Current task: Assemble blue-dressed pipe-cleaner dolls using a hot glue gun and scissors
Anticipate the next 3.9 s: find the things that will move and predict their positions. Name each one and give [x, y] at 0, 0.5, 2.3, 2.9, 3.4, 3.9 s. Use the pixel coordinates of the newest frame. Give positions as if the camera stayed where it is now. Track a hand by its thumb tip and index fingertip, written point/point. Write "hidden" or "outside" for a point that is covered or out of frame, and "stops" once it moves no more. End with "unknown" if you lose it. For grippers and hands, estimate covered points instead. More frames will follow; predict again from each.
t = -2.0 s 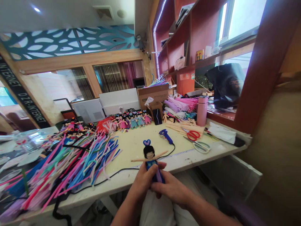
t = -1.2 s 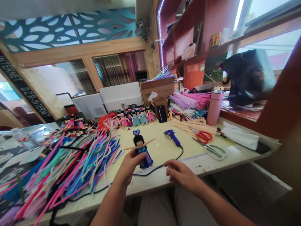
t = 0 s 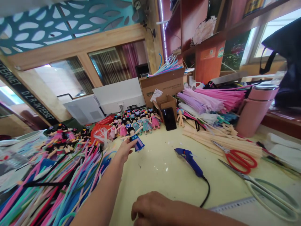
blue-dressed pipe-cleaner doll with heart hair ornament: [137, 142] [145, 163] hidden hidden [126, 190] [125, 191]
left hand: [139, 139]/[136, 142] [149, 161]/[143, 165] unknown
right hand: outside/[132, 223] [140, 219]/[138, 215] [153, 101]/[152, 102] [162, 103]/[164, 101] [145, 91]/[151, 93] [169, 192]/[172, 201]

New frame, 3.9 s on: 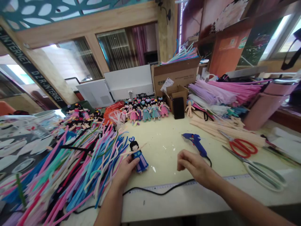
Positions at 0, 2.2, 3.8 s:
blue-dressed pipe-cleaner doll with heart hair ornament: [139, 159] [157, 139] [164, 148]
left hand: [141, 158]/[140, 158] [157, 141]/[159, 143] [164, 147]/[161, 149]
right hand: [179, 160]/[181, 166] [174, 89]/[175, 90] [233, 164]/[227, 162]

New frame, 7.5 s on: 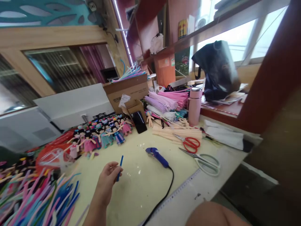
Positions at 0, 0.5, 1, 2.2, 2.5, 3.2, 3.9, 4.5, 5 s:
short blue pipe cleaner: [120, 166] [118, 169] [113, 175] [124, 171] [124, 173] [125, 172] [124, 167] stops
left hand: [122, 165]/[117, 164] [119, 169]/[115, 167] [119, 167]/[114, 168] [125, 172]/[125, 177] [125, 171]/[124, 178] [125, 172]/[125, 177] [123, 170]/[123, 169] [121, 169]/[123, 170] [121, 168]/[122, 169]

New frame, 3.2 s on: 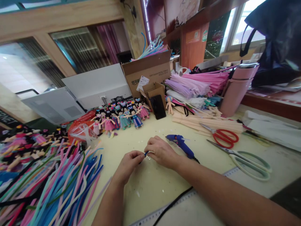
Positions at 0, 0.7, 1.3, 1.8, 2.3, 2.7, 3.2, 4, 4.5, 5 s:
short blue pipe cleaner: [145, 154] [145, 149] [144, 149] [144, 149] [145, 150] [146, 154] [148, 158] [149, 162] [151, 164] [151, 168]
left hand: [146, 155]/[145, 159] [143, 152]/[144, 152] [142, 151]/[143, 152] [142, 150]/[142, 151] [141, 150]/[142, 151] [143, 154]/[145, 152] [146, 157]/[147, 157] [147, 162]/[149, 162] [149, 163]/[149, 164] [150, 167]/[148, 167]
right hand: [147, 154]/[146, 155] [146, 151]/[146, 151] [149, 150]/[147, 150] [149, 149]/[148, 150] [149, 150]/[147, 151] [150, 154]/[148, 156] [152, 158]/[150, 160] [152, 163]/[149, 163] [154, 165]/[151, 166] [153, 171]/[151, 170]

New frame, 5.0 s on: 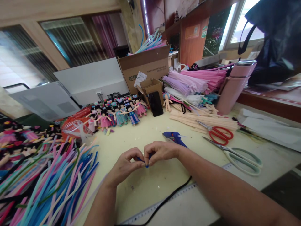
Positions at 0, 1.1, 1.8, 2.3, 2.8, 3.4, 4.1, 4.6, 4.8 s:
short blue pipe cleaner: [147, 165] [142, 149] [140, 147] [138, 148] [137, 148] [137, 149] [137, 150] [136, 153] [134, 153]
left hand: [146, 164]/[144, 164] [140, 152]/[139, 153] [139, 149]/[138, 151] [136, 149]/[138, 150] [135, 148]/[135, 147] [136, 148]/[134, 145] [136, 147]/[133, 138] [134, 149]/[131, 137] [133, 150]/[131, 137]
right hand: [149, 168]/[147, 166] [144, 153]/[147, 156] [141, 151]/[144, 153] [139, 153]/[143, 155] [138, 150]/[141, 151] [136, 154]/[140, 155] [139, 156]/[141, 156] [136, 150]/[133, 162] [136, 152]/[132, 161]

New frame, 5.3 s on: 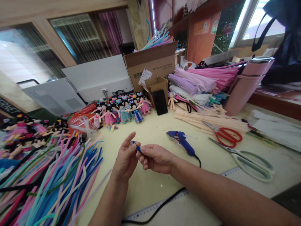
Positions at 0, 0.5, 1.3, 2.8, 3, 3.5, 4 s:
left hand: [137, 145]/[134, 134] [138, 143]/[134, 134] [139, 145]/[135, 134] [139, 143]/[138, 146] [139, 143]/[137, 145] [141, 146]/[138, 145] [144, 150]/[147, 151]
right hand: [139, 148]/[138, 156] [139, 147]/[138, 153] [138, 151]/[138, 157] [142, 153]/[143, 154] [143, 152]/[144, 152] [144, 149]/[146, 150] [145, 151]/[147, 152]

